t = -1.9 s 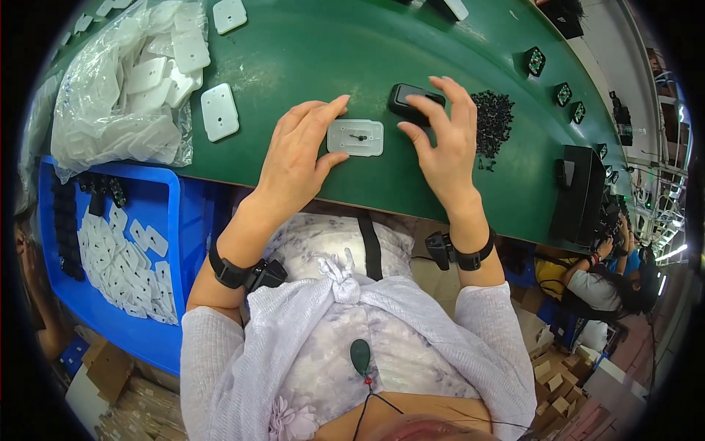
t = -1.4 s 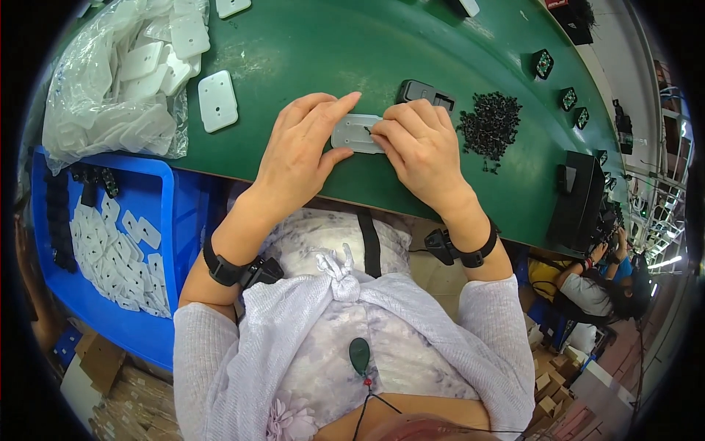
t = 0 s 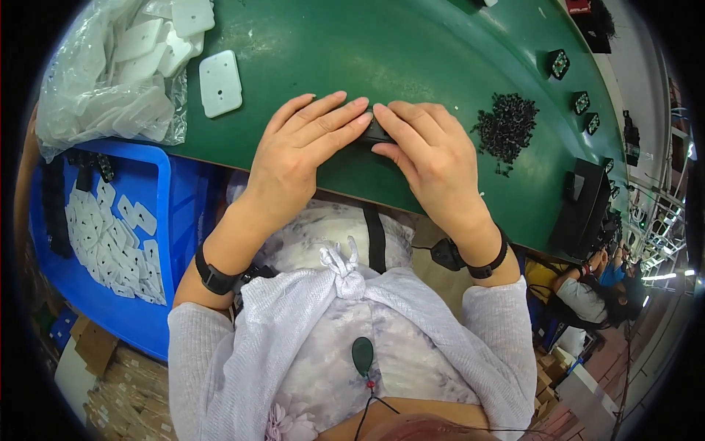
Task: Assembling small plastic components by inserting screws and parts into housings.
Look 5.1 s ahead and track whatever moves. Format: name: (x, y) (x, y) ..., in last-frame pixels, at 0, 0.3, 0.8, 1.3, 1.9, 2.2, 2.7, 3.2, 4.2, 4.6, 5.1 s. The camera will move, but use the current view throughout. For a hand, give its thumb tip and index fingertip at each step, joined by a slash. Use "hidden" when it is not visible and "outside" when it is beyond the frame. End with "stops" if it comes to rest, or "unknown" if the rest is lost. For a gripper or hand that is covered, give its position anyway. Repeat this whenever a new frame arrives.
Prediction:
white plastic cover: (387, 118) (392, 114) (402, 108) (516, 32) (499, 11) stops
black plastic housing: (374, 129) (377, 124) (392, 79) (514, 15) (486, 13) stops
white plastic cover: (220, 83) (220, 83) (220, 83) (223, 82) (223, 66) (341, 92) (410, 115) (467, 117) (445, 123) (440, 128) (455, 145)
small black pin: hidden hidden hidden hidden hidden hidden hidden hidden (426, 132) (430, 134) (441, 144)
left hand: (325, 138)/(364, 114) (341, 149)/(372, 109) (376, 116)/(373, 106) (248, 102)/(223, 59) (209, 78)/(214, 58) (326, 101)/(329, 88) (396, 118)/(404, 104) (435, 127)/(465, 123) (423, 140)/(427, 131) (422, 136)/(422, 134) (433, 142)/(441, 133)
right hand: (385, 145)/(383, 109) (385, 136)/(387, 99) (411, 108)/(418, 74) (518, 27)/(524, 11) (539, 27)/(545, 24) (538, 131)/(538, 126) (523, 124)/(529, 126) (478, 138)/(481, 118) (437, 141)/(443, 142) (445, 144)/(486, 125) (448, 153)/(461, 151)

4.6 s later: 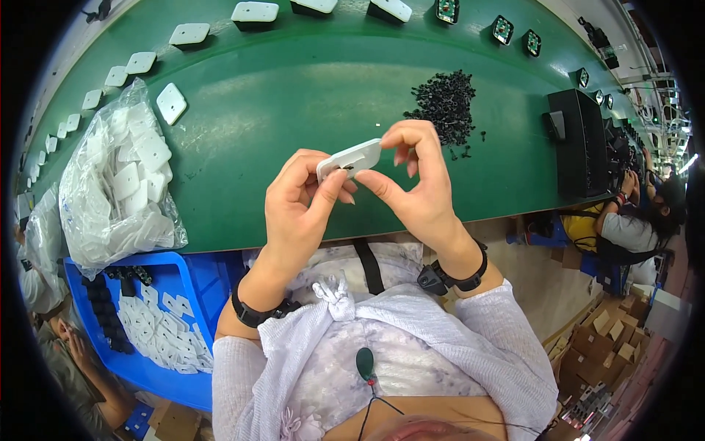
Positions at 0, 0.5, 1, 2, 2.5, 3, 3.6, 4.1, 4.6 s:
white plastic cover: (349, 160) (381, 162) (303, 144) (308, 161) hidden hidden (317, 151) (311, 114) (344, 79)
black plastic housing: (446, 10) (446, 10) (446, 10) (378, 117) (302, 168) (306, 165) (305, 130) (314, 99) (327, 63)
small black pin: (348, 168) (367, 169) (292, 140) (314, 158) hidden hidden hidden hidden hidden
left hand: (341, 173)/(342, 171) (359, 171)/(367, 159) (280, 124)/(280, 122) (290, 180)/(293, 138) (273, 183)/(291, 152) (296, 188)/(293, 145) (304, 162)/(308, 153) (299, 132)/(308, 125) (299, 116)/(298, 101)
right hand: (365, 169)/(391, 133) (375, 174)/(390, 165) (477, 26)/(480, 23) (393, 129)/(382, 101) (323, 173)/(303, 152) (329, 166)/(306, 140) (325, 146)/(320, 110) (326, 103)/(327, 81) (357, 76)/(351, 43)

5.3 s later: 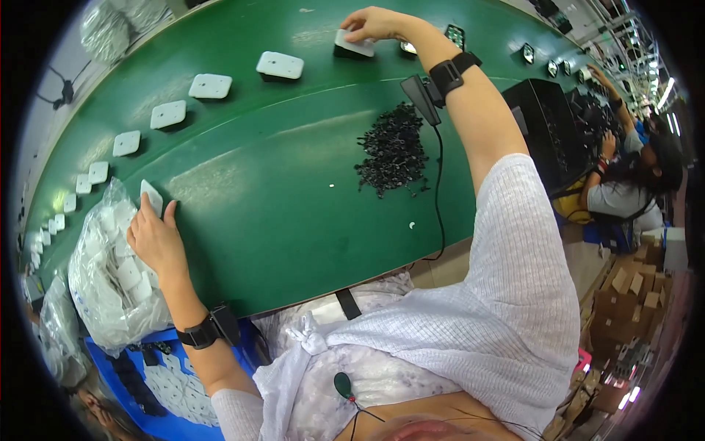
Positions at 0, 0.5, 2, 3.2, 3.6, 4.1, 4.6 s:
white plastic cover: (355, 42) (299, 61) stops
black plastic housing: (352, 53) (294, 70) stops
white plastic cover: (151, 197) (180, 179) (299, 239) (315, 240) (265, 223) (257, 238) (276, 229)
black plastic housing: (409, 47) (409, 47) (409, 47) (409, 47) (409, 47) (341, 42) (293, 178)
small black pin: hidden hidden (304, 232) hidden (256, 221) (255, 234) (282, 224)
left hand: (167, 202)/(146, 195) (170, 195)/(165, 182) (294, 243)/(282, 218) (306, 250)/(302, 244) (237, 214)/(240, 210) (277, 247)/(233, 221) (266, 243)/(254, 209)
right hand: (343, 37)/(340, 29) (437, 157)/(445, 135) (319, 236)/(324, 233) (316, 245)/(331, 231) (341, 126)/(363, 88) (340, 40)/(346, 27) (315, 183)/(293, 158)

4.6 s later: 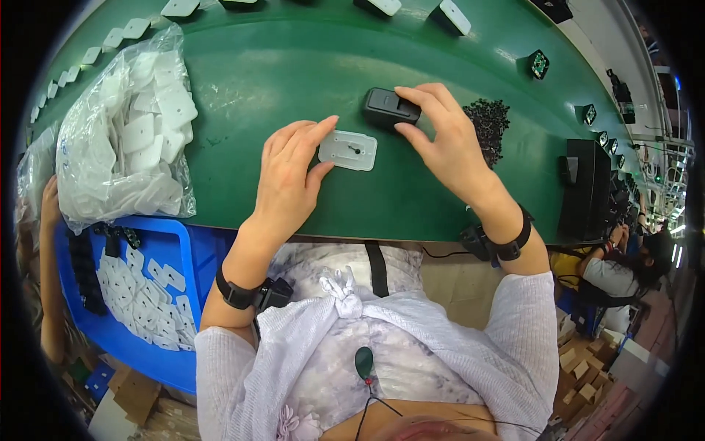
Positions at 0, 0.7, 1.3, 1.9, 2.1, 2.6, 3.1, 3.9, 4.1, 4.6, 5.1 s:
white plastic cover: (348, 150) hidden hidden (352, 153) (359, 159) (372, 156) (487, 42) (485, 33) stops
black plastic housing: (391, 109) (347, 152) (348, 152) (358, 135) (351, 139) (371, 131) (485, 22) (474, 39) stops
white plastic cover: hidden hidden hidden hidden hidden hidden hidden hidden hidden (243, 88) (372, 153)
left hand: (321, 161)/(336, 118) (306, 163)/(334, 136) (319, 172)/(333, 134) (351, 152)/(341, 135) (358, 158)/(346, 152) (359, 157)/(350, 157) (358, 147)/(351, 108) (176, 123)/(166, 97) (182, 121)/(171, 94) (228, 101)/(233, 78) (358, 150)/(368, 140)
right hand: (405, 126)/(401, 91) (369, 171)/(352, 139) (366, 163)/(347, 139) (376, 144)/(365, 114) (379, 138)/(363, 117) (382, 160)/(379, 114) (489, 39)/(491, 15) (511, 32)/(513, 22) (520, 109)/(521, 99) (483, 178)/(492, 170) (497, 147)/(497, 140)

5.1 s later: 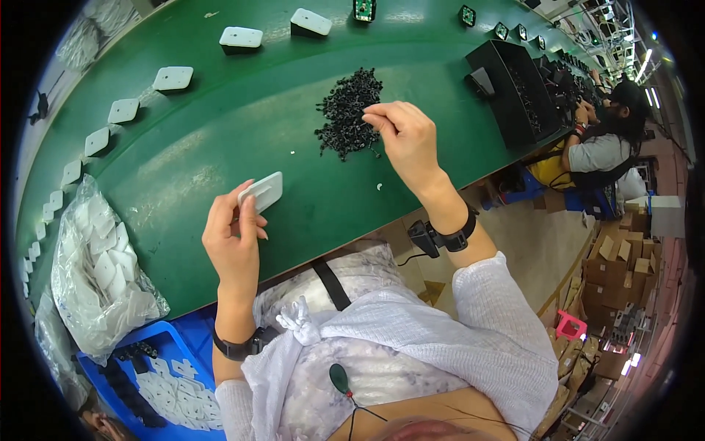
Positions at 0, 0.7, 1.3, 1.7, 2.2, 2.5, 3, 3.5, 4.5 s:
white plastic cover: (261, 193) (270, 175) (244, 197) (235, 187) (238, 194) (251, 192) (219, 204) (214, 202) hidden
black plastic housing: (363, 9) (363, 9) (363, 9) (363, 9) (363, 9) (363, 9) (348, 5) (293, 32) (221, 204)
small black pin: (362, 115) (289, 137) (257, 179) (256, 184) (236, 194) (226, 199) (212, 207) (215, 202) hidden
left hand: (247, 199)/(252, 185) (266, 177)/(267, 162) (251, 184)/(253, 178) (253, 199)/(251, 185) (251, 205)/(249, 198) (258, 201)/(261, 198) (196, 196)/(197, 188) (241, 218)/(203, 199) (222, 232)/(219, 198)
right hand: (377, 113)/(373, 107) (289, 127)/(286, 115) (267, 179)/(265, 173) (272, 188)/(275, 182) (264, 200)/(270, 187) (271, 195)/(280, 176) (324, 8)/outside (289, 46)/(286, 19) (254, 194)/(222, 186)

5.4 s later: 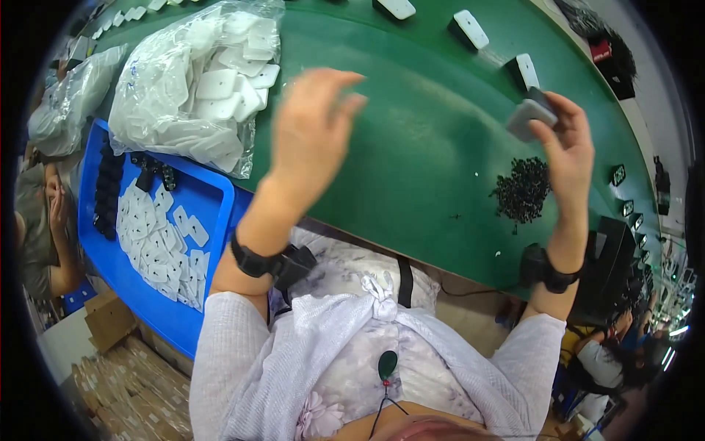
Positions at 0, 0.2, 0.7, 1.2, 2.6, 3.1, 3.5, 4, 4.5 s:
white plastic cover: (530, 120) (583, 121) (577, 121) (571, 106) stops
black plastic housing: (539, 99) (580, 104) (567, 118) (560, 107) stops
white plastic cover: hidden hidden (193, 75) (346, 93) (420, 168) (424, 165) (433, 178) (460, 194) (358, 136)
small black pin: (455, 216) (455, 216) (455, 216) hidden (436, 174) (417, 172) (427, 184) (453, 191) (357, 129)
left hand: (355, 106)/(355, 88) (232, 71)/(205, 68) (200, 75)/(194, 68) (327, 104)/(333, 94) (403, 177)/(406, 155) (404, 179)/(411, 169) (418, 185)/(417, 181) (435, 188)/(446, 181) (360, 104)/(362, 100)
right hand: (532, 124)/(541, 91) (585, 113)/(587, 95) (576, 108)/(575, 100) (451, 227)/(452, 217) (445, 180)/(450, 179) (423, 179)/(432, 178) (431, 196)/(449, 198) (458, 199)/(474, 199) (586, 237)/(587, 228)

